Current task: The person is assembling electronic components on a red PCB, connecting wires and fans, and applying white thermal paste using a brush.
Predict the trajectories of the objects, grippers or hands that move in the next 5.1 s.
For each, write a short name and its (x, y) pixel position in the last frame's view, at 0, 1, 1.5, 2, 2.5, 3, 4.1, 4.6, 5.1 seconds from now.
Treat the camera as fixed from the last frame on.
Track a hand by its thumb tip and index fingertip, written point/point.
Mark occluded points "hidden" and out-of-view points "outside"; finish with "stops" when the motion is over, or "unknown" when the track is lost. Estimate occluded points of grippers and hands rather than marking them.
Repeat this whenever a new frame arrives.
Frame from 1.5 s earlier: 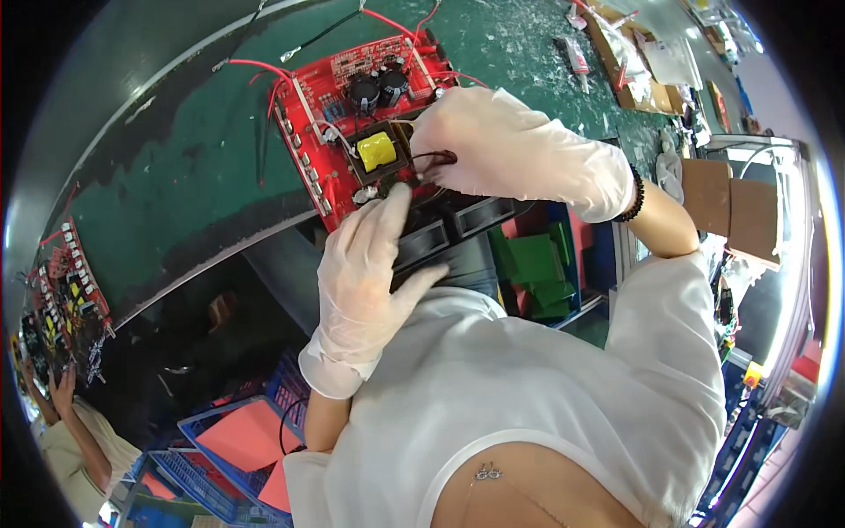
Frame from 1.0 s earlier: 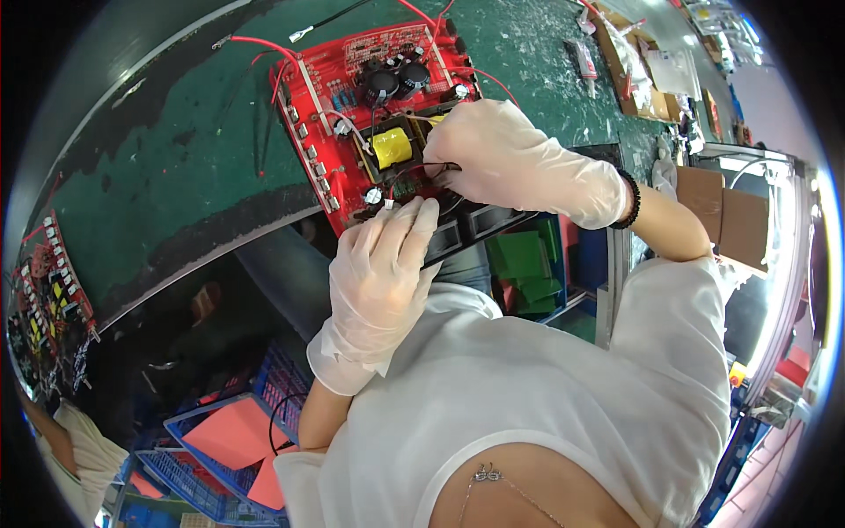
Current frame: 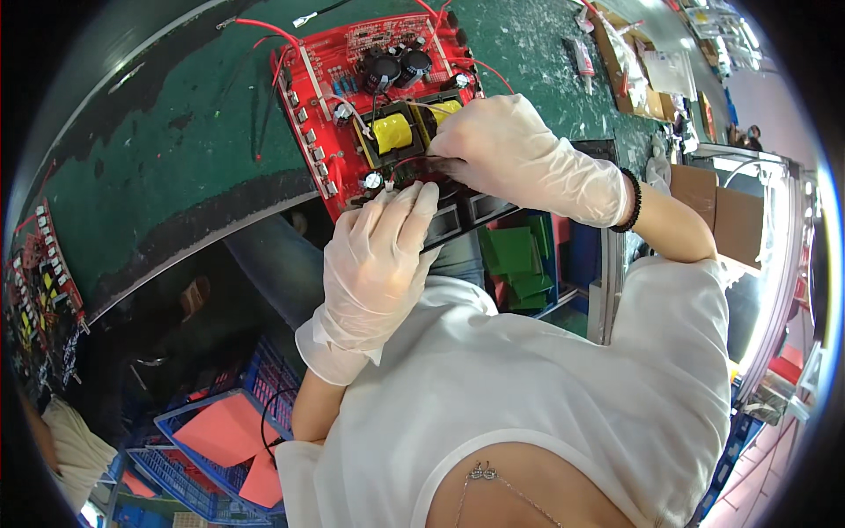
red circuit board with fans: hidden outside outside outside (120, 121) (143, 174) stops
left hand: (428, 247)/(437, 188) outside outside outside (79, 228)/(61, 183) (160, 294)/(134, 253) (406, 259)/(388, 252) (405, 256)/(386, 247) (396, 246)/(378, 238)
right hand: (451, 159)/(451, 155) (534, 102)/(516, 93) (550, 133)/(537, 127) (529, 139)/(518, 130) (456, 131)/(438, 120) (460, 153)/(450, 148) (453, 155)/(449, 146) (448, 153)/(440, 150) (595, 55)/(584, 49)

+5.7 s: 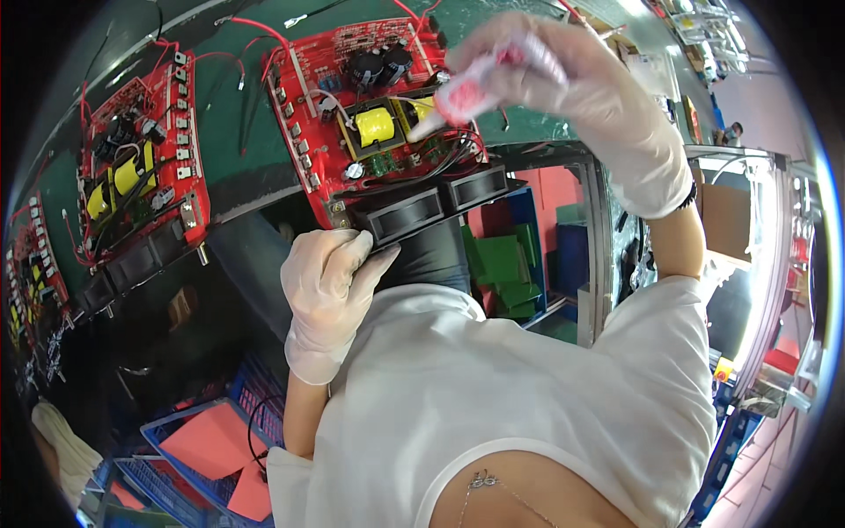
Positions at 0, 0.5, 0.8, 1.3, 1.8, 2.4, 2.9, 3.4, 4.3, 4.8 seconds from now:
red circuit board with fans: (132, 172) (132, 172) (132, 172) (132, 172) (132, 172) (132, 172) (132, 172) (134, 170) (163, 188) (133, 186)
pink and white glue tube: (478, 87) (442, 118) (436, 129) (436, 140) (436, 138) (460, 120) (553, 36) (509, 25) stops
left hand: (389, 253)/(366, 240) (388, 250)/(371, 240) (395, 254)/(372, 239) (396, 255)/(374, 241) (396, 256)/(373, 240) (350, 283)/(330, 228) (315, 165)/(292, 116) (134, 307)/(85, 281) (217, 275)/(148, 266) (126, 253)/(96, 225)
right hand: (497, 81)/(469, 61) (450, 126)/(420, 96) (431, 139)/(424, 116) (440, 141)/(416, 124) (447, 133)/(415, 116) (480, 123)/(462, 91) (555, 19)/(553, 14) outside (77, 245)/(83, 242) (131, 167)/(142, 161)

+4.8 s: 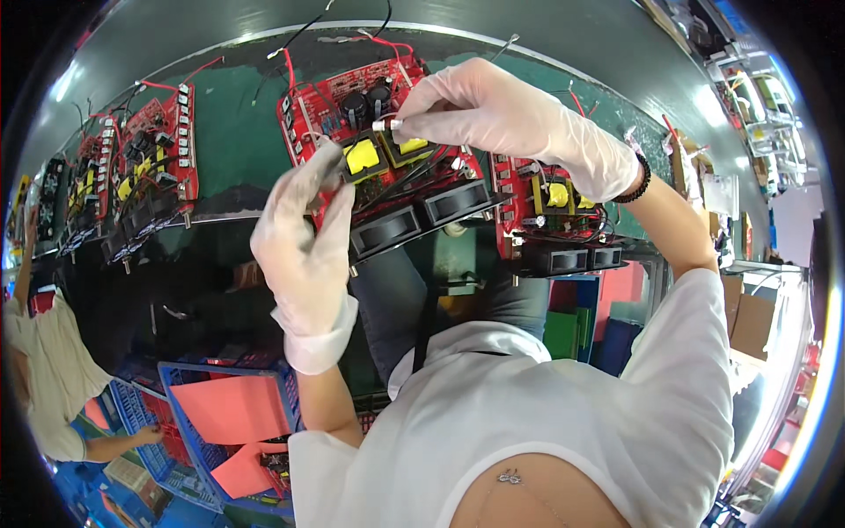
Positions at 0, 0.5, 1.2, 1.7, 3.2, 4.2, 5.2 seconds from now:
left hand: (347, 192)/(327, 151) (379, 157)/(375, 142) (400, 259)/(396, 206) (404, 256)/(406, 201) (399, 258)/(393, 202) (387, 257)/(373, 216) (353, 203)/(341, 183)
right hand: (407, 132)/(402, 132) (402, 143)/(398, 139) (420, 175)/(413, 170) (414, 182)/(408, 173) (426, 174)/(416, 170) (418, 163)/(414, 157) (368, 189)/(368, 183)

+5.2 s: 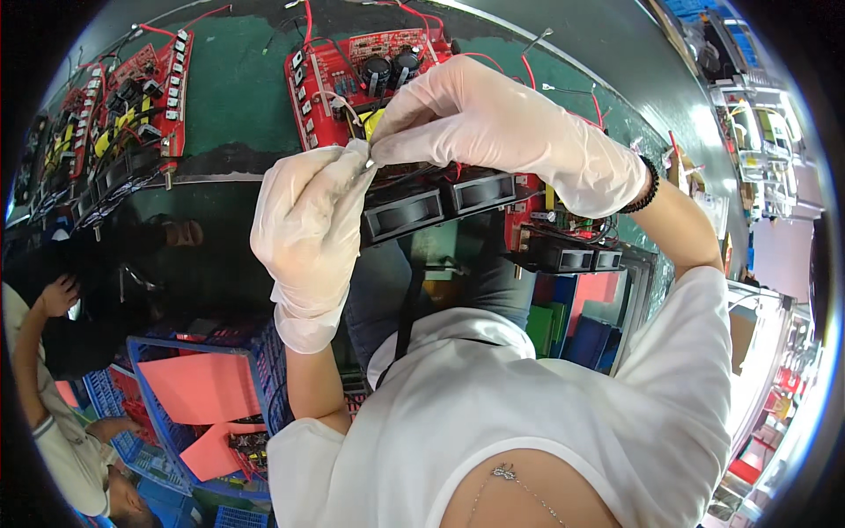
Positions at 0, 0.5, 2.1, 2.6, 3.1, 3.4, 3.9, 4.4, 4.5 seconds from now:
red circuit board with fans: (393, 112) (395, 115) (414, 110) (427, 107) (432, 108) (426, 118) (416, 119) stops
pink and white glue tube: (637, 153) (637, 153) (637, 153) (637, 153) (697, 113) (533, 51) (447, 107) (451, 115) (450, 113)
left hand: (364, 173)/(358, 148) (417, 251)/(402, 190) (414, 228)/(413, 177) (436, 217)/(433, 170) (443, 222)/(431, 176) (448, 240)/(434, 194) (455, 248)/(446, 198) (459, 245)/(454, 198) (460, 244)/(454, 197)
right hand: (388, 159)/(385, 153) (433, 148)/(424, 141) (601, 98)/(585, 76) (652, 168)/(653, 169) (701, 96)/(684, 91) (532, 51)/(524, 57) (449, 142)/(454, 123) (449, 151)/(456, 129) (449, 151)/(453, 128)

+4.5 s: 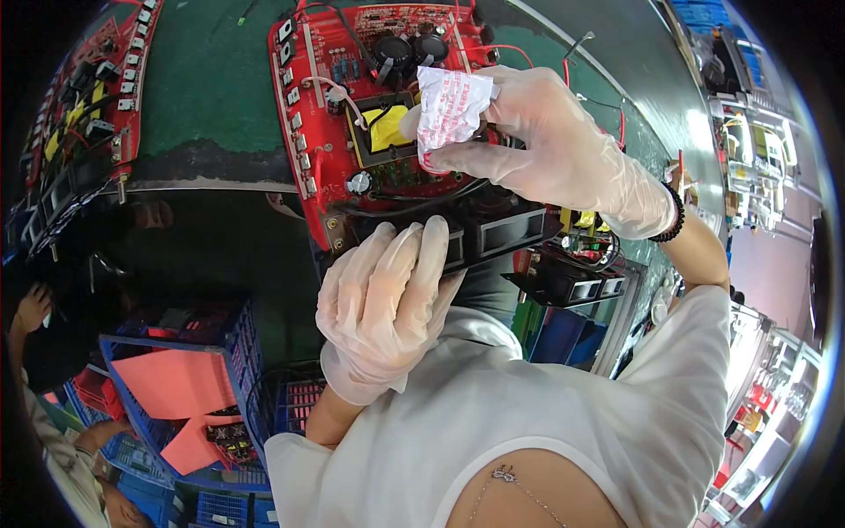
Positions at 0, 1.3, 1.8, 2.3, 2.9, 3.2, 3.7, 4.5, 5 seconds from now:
red circuit board with fans: (578, 222) (578, 222) (578, 222) (578, 222) (594, 205) (587, 201) stops
red circuit board with fans: (403, 116) (420, 120) (465, 119) (443, 115) (448, 86) (531, 116) (567, 134) stops
pink and white glue tube: (449, 112) (455, 114) (680, 129) (658, 206) stops
left hand: (445, 266)/(446, 223) (450, 277)/(440, 233) (441, 244)/(451, 189) (416, 226)/(404, 184) (380, 201)/(400, 145) (465, 220)/(501, 182) (513, 132)/(518, 83) (531, 138)/(546, 140) (573, 146)/(590, 152)
right hand: (443, 160)/(450, 130) (457, 153)/(454, 128) (696, 113)/(681, 115) (620, 269)/(632, 233) (583, 295)/(612, 264) (649, 257)/(649, 239) (654, 189)/(644, 166) (633, 206)/(659, 175) (635, 204)/(653, 171)

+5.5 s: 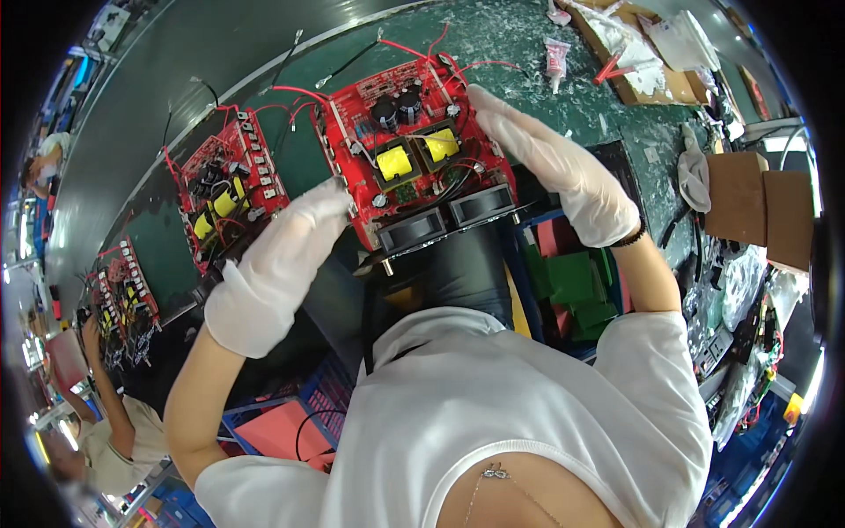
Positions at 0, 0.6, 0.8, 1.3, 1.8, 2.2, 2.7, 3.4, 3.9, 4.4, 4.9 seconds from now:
red-handled paste brush: (621, 70) (621, 70) (621, 70) (621, 70) (621, 70) (621, 70) (633, 40) (679, 63) (670, 64) (720, 92) (655, 114)
left hand: (339, 210)/(353, 196) (314, 217)/(339, 179) (281, 169)/(308, 125) (369, 61)/(374, 50) (407, 29)/(403, 33) (401, 35)/(386, 44) (395, 36)/(386, 42) (393, 45)/(377, 47) (391, 46)/(380, 47) (403, 37)/(392, 47) (388, 45)/(375, 61)
right hand: (511, 131)/(475, 105) (509, 94)/(480, 81) (474, 58)/(484, 63) (381, 50)/(394, 46) (425, 30)/(414, 26) (642, 99)/(631, 74) (625, 45)/(630, 38) (694, 69)/(695, 74) (684, 68)/(686, 78) (758, 142)/(745, 124) (727, 178)/(710, 158)

